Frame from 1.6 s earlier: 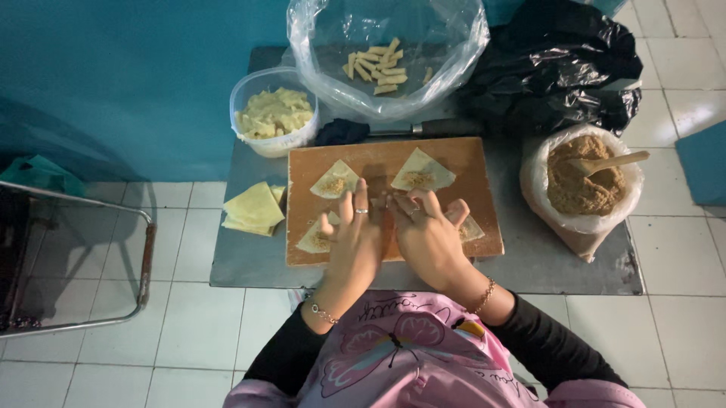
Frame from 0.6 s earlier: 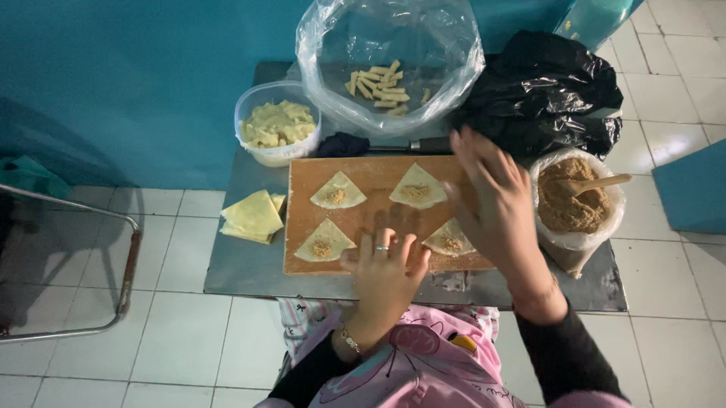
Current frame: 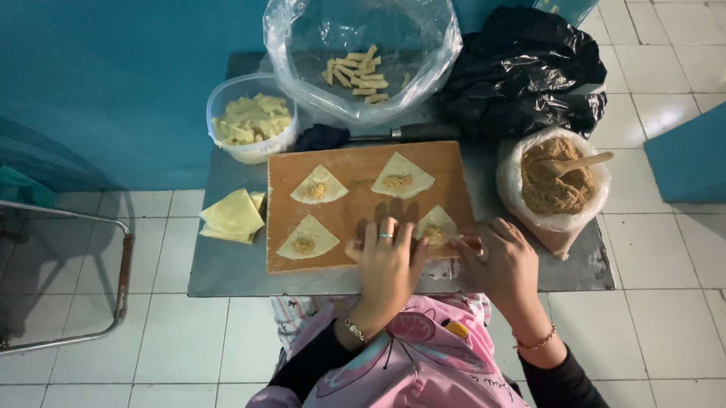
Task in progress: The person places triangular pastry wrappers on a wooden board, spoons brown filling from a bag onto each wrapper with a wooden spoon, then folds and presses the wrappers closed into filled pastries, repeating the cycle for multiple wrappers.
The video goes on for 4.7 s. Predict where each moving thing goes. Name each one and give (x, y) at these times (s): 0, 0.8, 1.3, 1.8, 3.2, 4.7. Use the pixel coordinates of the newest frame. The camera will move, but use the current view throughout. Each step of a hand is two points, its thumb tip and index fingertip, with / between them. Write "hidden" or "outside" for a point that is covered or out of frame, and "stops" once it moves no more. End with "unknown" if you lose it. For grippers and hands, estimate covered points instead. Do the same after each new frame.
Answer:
left hand: (425, 244)/(411, 225) (422, 236)/(411, 223) (429, 235)/(431, 210) (429, 239)/(442, 208) (422, 237)/(431, 220) (422, 237)/(430, 203)
right hand: (457, 243)/(465, 234) (453, 237)/(465, 217) (454, 237)/(467, 212) (451, 241)/(460, 211) (454, 237)/(448, 224) (450, 228)/(442, 210)

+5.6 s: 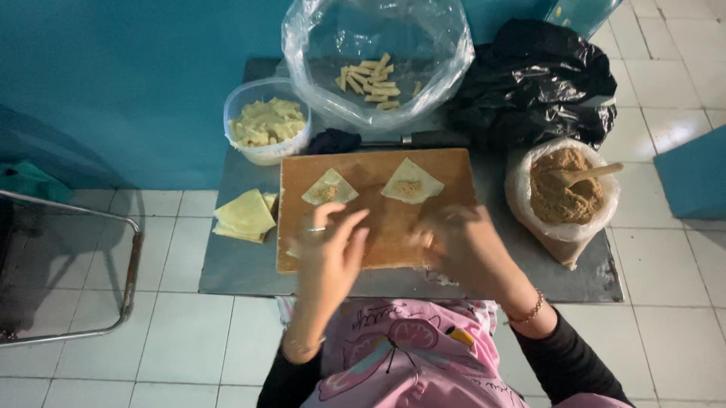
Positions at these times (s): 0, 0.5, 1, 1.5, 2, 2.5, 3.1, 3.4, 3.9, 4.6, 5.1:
pastry wrapper with brown filling: (316, 242) (316, 242) (320, 239) (322, 237) (324, 232) (320, 231) (319, 233) (318, 230) (317, 230) (319, 226) (318, 224)
left hand: (362, 235)/(361, 215) (302, 253)/(281, 245) (304, 246)/(299, 244) (310, 244)/(312, 229) (317, 246)/(317, 230) (316, 260)/(324, 245) (315, 251)/(319, 245) (316, 244)/(310, 238) (317, 248)/(311, 243) (316, 244)/(314, 233) (310, 247)/(312, 235)
right hand: (428, 245)/(419, 235) (353, 236)/(358, 219) (338, 248)/(343, 239) (334, 247)/(335, 226) (330, 252)/(328, 223) (332, 261)/(323, 222) (335, 252)/(323, 228) (333, 243)/(326, 231) (330, 245)/(328, 241) (324, 245)/(323, 233) (335, 245)/(324, 230)

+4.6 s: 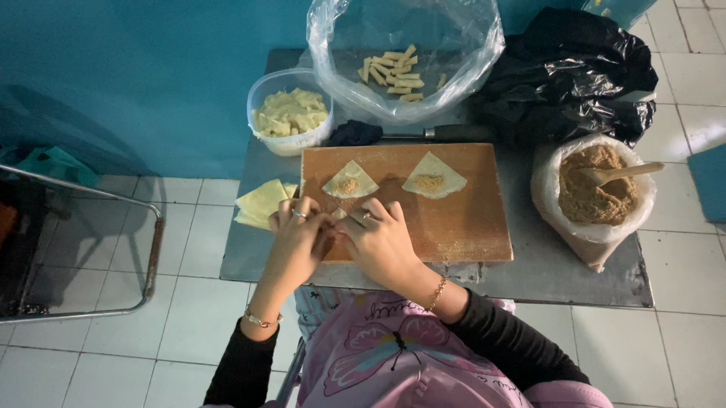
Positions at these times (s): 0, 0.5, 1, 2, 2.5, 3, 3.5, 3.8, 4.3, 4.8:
pastry wrapper with brown filling: (337, 218) (336, 216) (332, 214) (333, 201) (409, 62) hidden hidden hidden hidden hidden
left hand: (333, 236)/(332, 225) (327, 238)/(329, 226) (330, 233)/(326, 216) (316, 208)/(318, 186) (334, 188)/(323, 182) (339, 196)/(333, 183) (346, 184)/(343, 166) (347, 184)/(346, 160) (342, 197)/(353, 180) (343, 187)/(350, 178)
right hand: (341, 237)/(341, 225) (352, 237)/(342, 222) (356, 233)/(345, 216) (350, 211)/(338, 198) (383, 141)/(395, 123) (368, 189)/(374, 178) (365, 186)/(365, 164) (365, 191)/(362, 165) (363, 197)/(359, 165) (364, 184)/(355, 166)

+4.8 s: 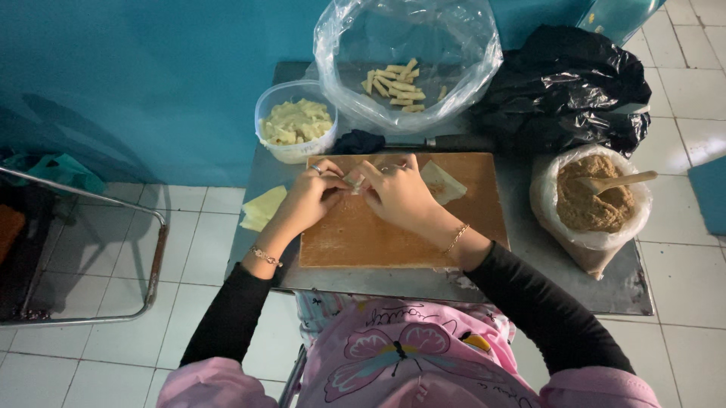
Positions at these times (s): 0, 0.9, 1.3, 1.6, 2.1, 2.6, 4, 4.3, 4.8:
pastry wrapper with brown filling: (355, 181) (354, 178) (351, 175) (351, 176) (351, 175) (350, 172) (396, 69) hidden hidden
left hand: (346, 195)/(353, 186) (346, 194)/(349, 188) (348, 185)/(345, 180) (345, 190)/(339, 184) (350, 183)/(341, 183) (348, 186)/(348, 172) (385, 191)/(380, 188) (411, 189)/(400, 189) (416, 188)/(412, 188)
right hand: (366, 192)/(358, 175) (361, 194)/(358, 188) (356, 189)/(354, 182) (361, 189)/(354, 181) (362, 185)/(356, 173) (368, 186)/(357, 170) (405, 91)/(404, 75) (448, 160)/(454, 156) (453, 188)/(460, 186)

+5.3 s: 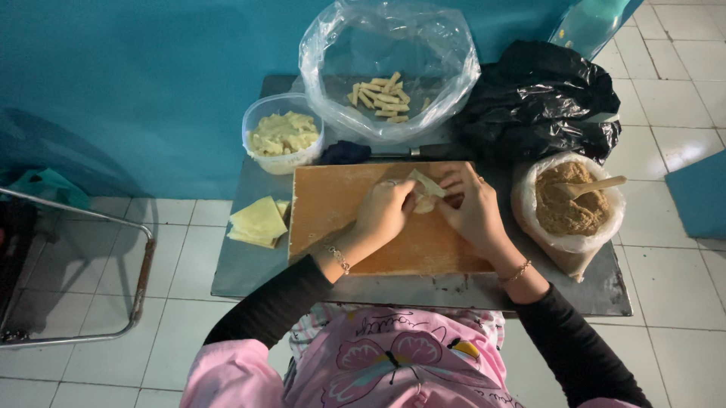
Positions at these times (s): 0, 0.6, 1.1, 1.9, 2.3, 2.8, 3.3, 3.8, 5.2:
pastry wrapper with brown filling: (424, 193) (421, 190) (419, 191) (417, 185) (417, 187) (416, 183) stops
left hand: (415, 197)/(417, 189) (414, 199)/(414, 188) (413, 211)/(411, 198) (417, 198)/(414, 195) (410, 186)/(410, 180) (402, 196)/(409, 189) (406, 196)/(407, 192) (402, 194)/(409, 188) (403, 181)/(411, 172)
right hand: (435, 201)/(443, 170) (425, 210)/(428, 167) (430, 210)/(422, 176) (428, 194)/(424, 186) (428, 191)/(420, 188) (424, 203)/(424, 190) (420, 197)/(420, 192) (425, 199)/(420, 190) (432, 192)/(420, 172)

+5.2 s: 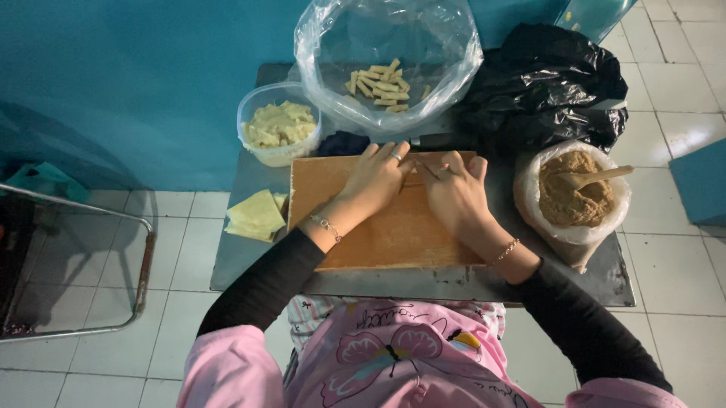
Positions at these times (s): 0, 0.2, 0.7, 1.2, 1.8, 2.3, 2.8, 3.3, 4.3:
pastry wrapper with brown filling: (414, 169) (414, 163) (410, 159) (372, 195) (402, 73) stops
small bunch of triangular pastry wrappers: (256, 213) (256, 213) (256, 213) (256, 213) (266, 209) (352, 225) (380, 234) (386, 234) (365, 237)
left hand: (403, 172)/(411, 162) (401, 169)/(403, 163) (394, 168)/(402, 158) (245, 212)/(233, 196) (258, 208)/(251, 203) (333, 242)/(329, 221) (398, 255)/(376, 231) (393, 251)/(381, 238) (344, 235)/(338, 241)
right hand: (433, 183)/(421, 162) (432, 177)/(418, 159) (433, 174)/(420, 149) (390, 193)/(379, 191) (376, 201)/(378, 149) (355, 256)/(361, 227) (402, 252)/(393, 246) (399, 257)/(400, 244) (518, 212)/(512, 213)

